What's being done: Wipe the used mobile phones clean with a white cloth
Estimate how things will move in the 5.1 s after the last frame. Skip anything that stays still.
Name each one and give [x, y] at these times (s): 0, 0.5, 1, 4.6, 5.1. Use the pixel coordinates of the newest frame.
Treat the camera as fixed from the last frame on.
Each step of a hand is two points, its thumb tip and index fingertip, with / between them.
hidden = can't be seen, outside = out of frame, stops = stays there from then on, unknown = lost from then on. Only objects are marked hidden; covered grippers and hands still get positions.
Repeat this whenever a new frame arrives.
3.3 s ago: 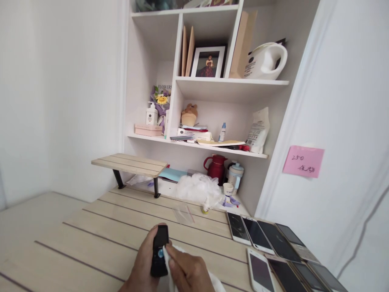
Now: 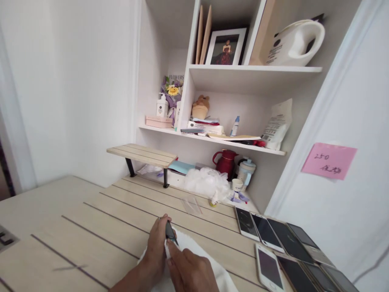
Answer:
small light-blue phone with black front: [171, 234] [183, 232] [196, 236] [187, 242] [188, 237]
white cloth: [188, 249] [194, 261] [166, 241] [199, 256] [200, 251]
left hand: [168, 218]/[170, 225] [176, 217]/[183, 239] [183, 225]/[182, 252] [184, 226]/[192, 262] unknown
right hand: [171, 263]/[166, 242] [202, 226]/[196, 233] [182, 245]/[178, 235] [203, 227]/[198, 213] [206, 221]/[198, 220]

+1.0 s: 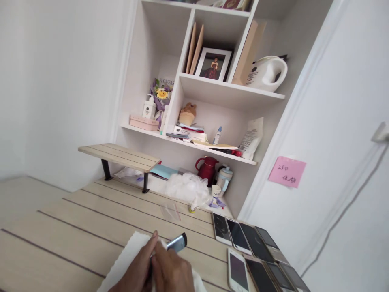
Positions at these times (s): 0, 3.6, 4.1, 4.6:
small light-blue phone with black front: [172, 246] [162, 253] [163, 248] [163, 243]
white cloth: [139, 253] [173, 267] [174, 262] [175, 260]
left hand: [159, 234]/[155, 265] [160, 235]/[165, 275] unknown
right hand: [156, 256]/[153, 245] [180, 236]/[176, 221] [183, 229]/[175, 229] [181, 229]/[172, 229]

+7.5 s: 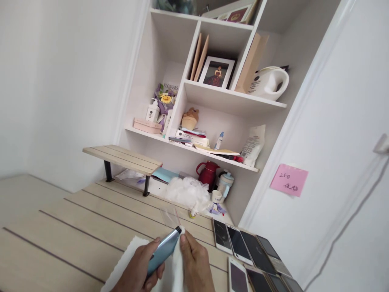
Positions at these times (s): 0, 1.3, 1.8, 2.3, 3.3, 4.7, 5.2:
small light-blue phone with black front: [163, 250] [163, 244] [162, 247] [163, 246] [163, 244] hidden [160, 235]
white cloth: [176, 270] [176, 269] [172, 268] [160, 265] [154, 269] [160, 270] [157, 271]
left hand: [158, 234]/[162, 277] [154, 233]/[164, 268] [154, 233]/[164, 275] [156, 232]/[155, 266] [156, 236]/[153, 259] unknown
right hand: [182, 237]/[174, 245] [182, 236]/[176, 247] [184, 241]/[181, 235] [164, 263]/[159, 249] [160, 267]/[152, 252] [165, 260]/[158, 246] [163, 262]/[158, 245]

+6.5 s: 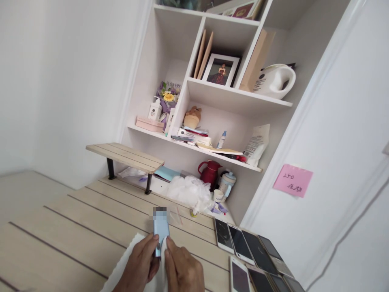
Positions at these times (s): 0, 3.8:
small light-blue phone with black front: [161, 231] [162, 250]
white cloth: [162, 271] [177, 263]
left hand: [158, 238]/[157, 252] [159, 237]/[156, 262]
right hand: [166, 258]/[163, 241] [186, 235]/[184, 222]

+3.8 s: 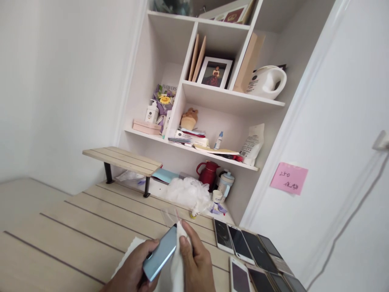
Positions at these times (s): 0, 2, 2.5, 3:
small light-blue phone with black front: [161, 253] [162, 264] [163, 261] [160, 243]
left hand: [158, 240]/[155, 265] [159, 246]/[162, 259] [164, 240]/[162, 286] [154, 231]/[156, 271]
right hand: [184, 237]/[182, 224] [180, 245]/[174, 231] [184, 243]/[179, 227] [185, 250]/[177, 246]

